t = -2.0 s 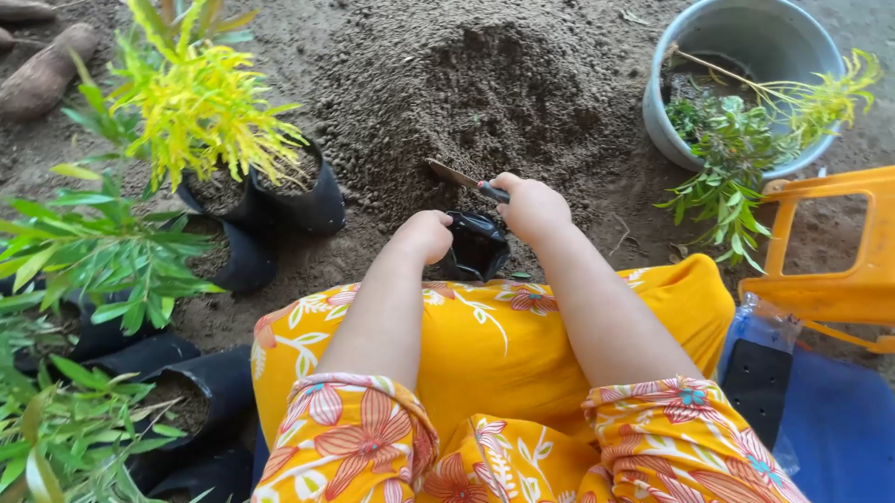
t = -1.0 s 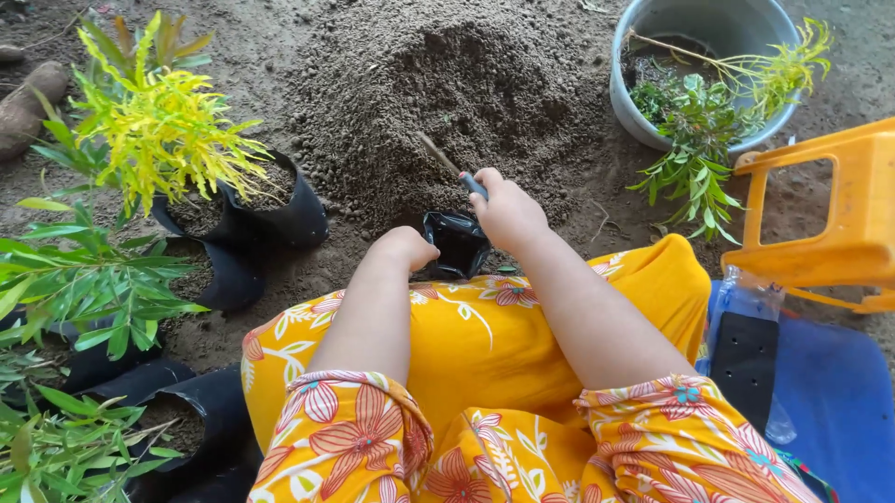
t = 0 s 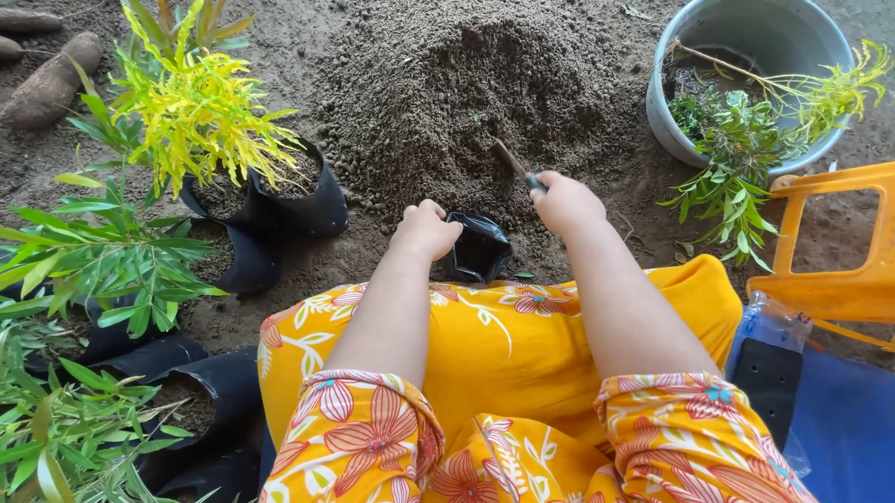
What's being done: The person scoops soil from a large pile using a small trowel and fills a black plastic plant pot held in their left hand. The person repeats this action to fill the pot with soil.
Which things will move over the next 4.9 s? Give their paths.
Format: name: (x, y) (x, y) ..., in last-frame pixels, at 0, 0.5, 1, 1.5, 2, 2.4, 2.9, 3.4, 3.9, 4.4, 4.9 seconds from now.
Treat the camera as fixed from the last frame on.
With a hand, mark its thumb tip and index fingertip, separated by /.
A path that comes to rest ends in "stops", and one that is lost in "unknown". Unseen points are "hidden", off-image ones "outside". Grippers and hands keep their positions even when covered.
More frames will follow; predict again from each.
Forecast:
small metal trowel with dark handle: (526, 173) (522, 173) (552, 186) (531, 212) (542, 208) (555, 203) (524, 220) (480, 203) (494, 199) (510, 198) (503, 189)
left hand: (453, 226)/(442, 218) (451, 232)/(440, 220) (450, 232)/(441, 219) (451, 236)/(441, 223) (452, 259)/(443, 260) (441, 294)/(442, 278) (452, 278)/(445, 269) (458, 265)/(454, 276) (454, 255)/(449, 269) (454, 247)/(444, 255) (435, 226)/(432, 227)
right hand: (536, 190)/(540, 178) (539, 183)/(537, 174) (577, 189)/(574, 188) (542, 210)/(542, 212) (551, 209)/(552, 215) (564, 203)/(562, 205) (540, 245)/(542, 226) (508, 243)/(508, 230) (518, 245)/(516, 225) (528, 212)/(530, 200) (520, 198)/(523, 190)

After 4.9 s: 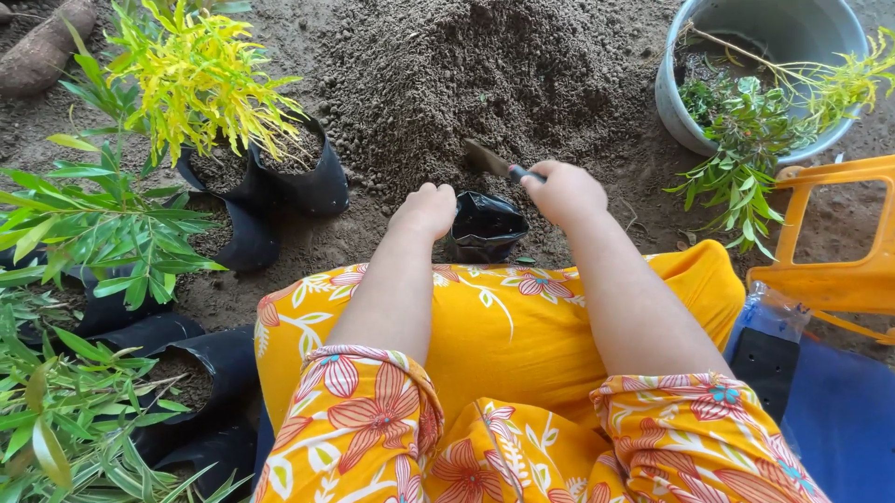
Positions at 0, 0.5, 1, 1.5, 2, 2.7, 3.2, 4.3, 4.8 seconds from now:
small metal trowel with dark handle: (509, 169) (530, 149) (539, 152) (528, 153) (538, 154) (538, 179) (536, 172) (566, 196) (565, 218)
small black plastic bag pot: (487, 226) (485, 223) (482, 223) (485, 221) (486, 220) (487, 222) (482, 224) (595, 457) (595, 457)
left hand: (438, 206)/(434, 207) (458, 220)/(440, 195) (462, 215)/(446, 199) (461, 214)/(446, 199) (462, 214)/(447, 200) (464, 214)/(452, 201) (461, 215)/(448, 203) (470, 234)/(468, 217) unknown
right hand: (527, 178)/(529, 171) (543, 160)/(548, 157) (551, 163)/(557, 161) (544, 167)/(548, 159) (559, 163)/(557, 161) (544, 181)/(550, 187) (543, 176)/(542, 181) (579, 223)/(576, 212) (577, 241)/(573, 234)

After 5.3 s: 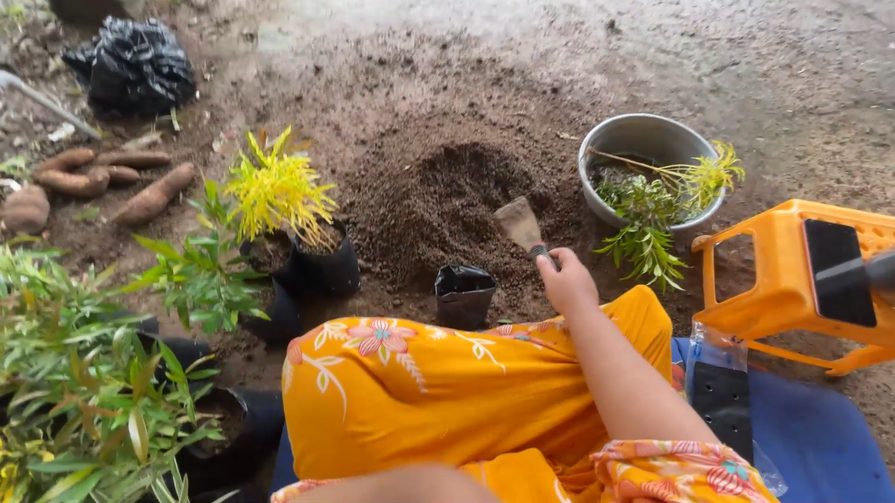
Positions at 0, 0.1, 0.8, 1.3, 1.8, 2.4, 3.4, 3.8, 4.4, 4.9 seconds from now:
small metal trowel with dark handle: (536, 247) (536, 246) (507, 236) (498, 237) (505, 254) (508, 259) (509, 245) (536, 225) (513, 230) (520, 228)
small black plastic bag pot: (464, 296) (464, 296) (474, 286) (474, 290) (474, 289) (463, 280) (465, 283) (466, 284) (467, 278) (465, 276)
right hand: (535, 257)/(544, 255) (530, 261)/(545, 255) (512, 253)/(518, 240) (511, 251)/(508, 238) (514, 264)/(514, 254) (513, 266)/(516, 259) (521, 259)/(519, 243) (551, 249)/(551, 233) (531, 246)/(534, 236) (520, 244)/(524, 237)

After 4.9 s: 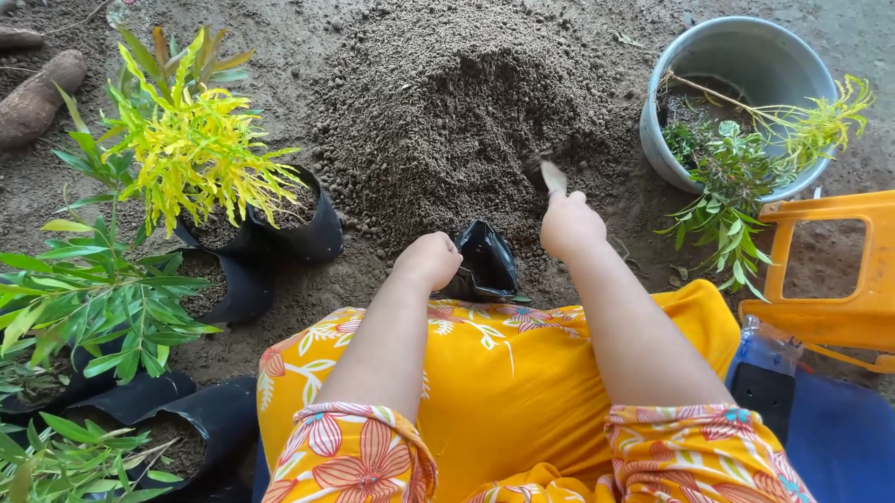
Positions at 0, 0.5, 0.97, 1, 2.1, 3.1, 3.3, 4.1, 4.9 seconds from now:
small metal trowel with dark handle: (558, 191) (563, 199) (552, 208) (554, 211) (552, 224) (530, 170) (512, 197) (524, 172) (542, 224)
right hand: (557, 216)/(560, 202) (575, 220)/(575, 217) (572, 220)/(571, 212) (571, 220)/(569, 212) (566, 233)/(559, 216) (540, 197)/(540, 175) (526, 215)/(526, 197) (530, 204)/(534, 175) (552, 229)/(553, 222)

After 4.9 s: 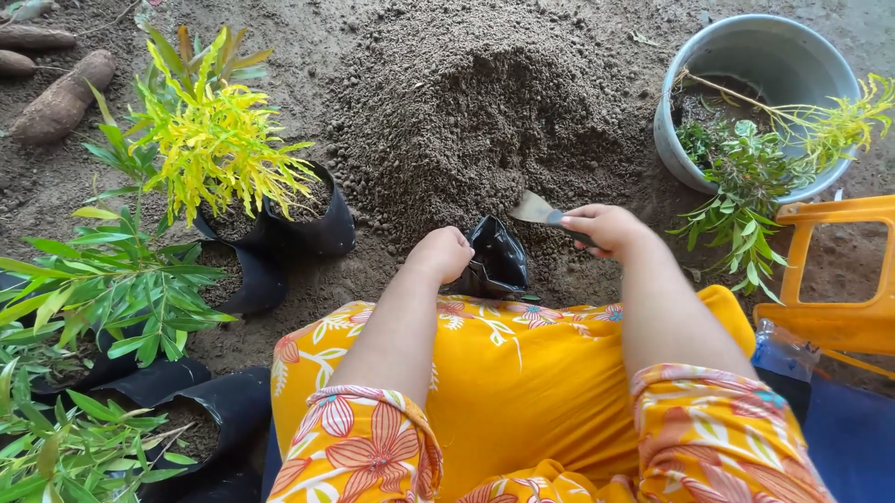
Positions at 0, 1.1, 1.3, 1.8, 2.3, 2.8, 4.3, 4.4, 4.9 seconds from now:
small metal trowel with dark handle: (555, 218) (545, 229) (530, 182) (524, 193) (523, 169) (534, 181) (573, 225) stops
right hand: (566, 223)/(566, 216) (577, 248)/(564, 217) (549, 214)/(542, 183) (536, 210)/(531, 187) (535, 183)/(536, 166) (547, 189)/(547, 172) (593, 231)/(587, 217) (591, 235)/(585, 220) (584, 236)/(581, 224)

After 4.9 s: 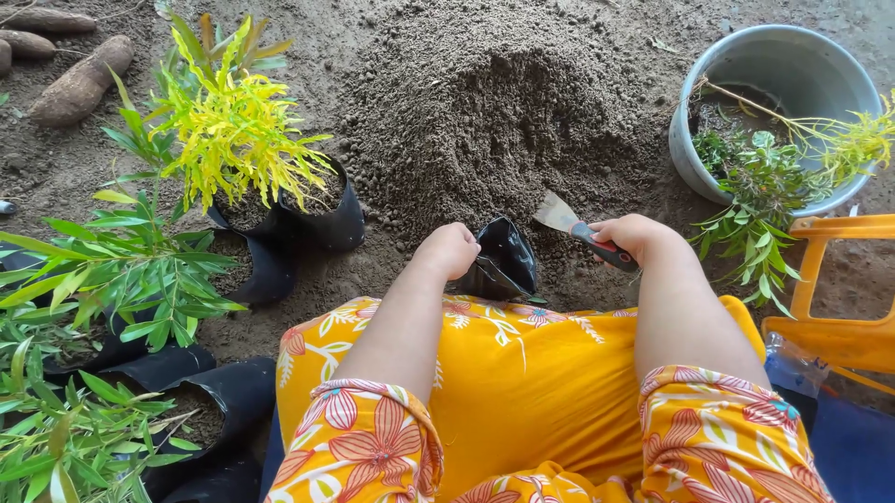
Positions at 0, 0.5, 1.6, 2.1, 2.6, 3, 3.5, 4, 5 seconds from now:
small metal trowel with dark handle: (580, 229) (565, 224) (569, 209) (503, 205) (548, 211) (569, 235) (568, 239) (580, 214) (596, 197)
left hand: (478, 249)/(478, 253) (477, 248)/(477, 252) (478, 247)/(472, 258) (482, 274)/(473, 289) (477, 271)/(470, 285) (479, 274)/(473, 286) (477, 272)/(471, 285) (478, 260)/(471, 278) (479, 265)/(476, 278)
right hand: (594, 240)/(592, 228) (579, 234)/(576, 219) (587, 226)/(583, 217) (518, 249)/(525, 231) (556, 219)/(566, 209) (577, 244)/(581, 235) (572, 250)/(574, 235) (596, 235)/(586, 220) (602, 219)/(604, 199)

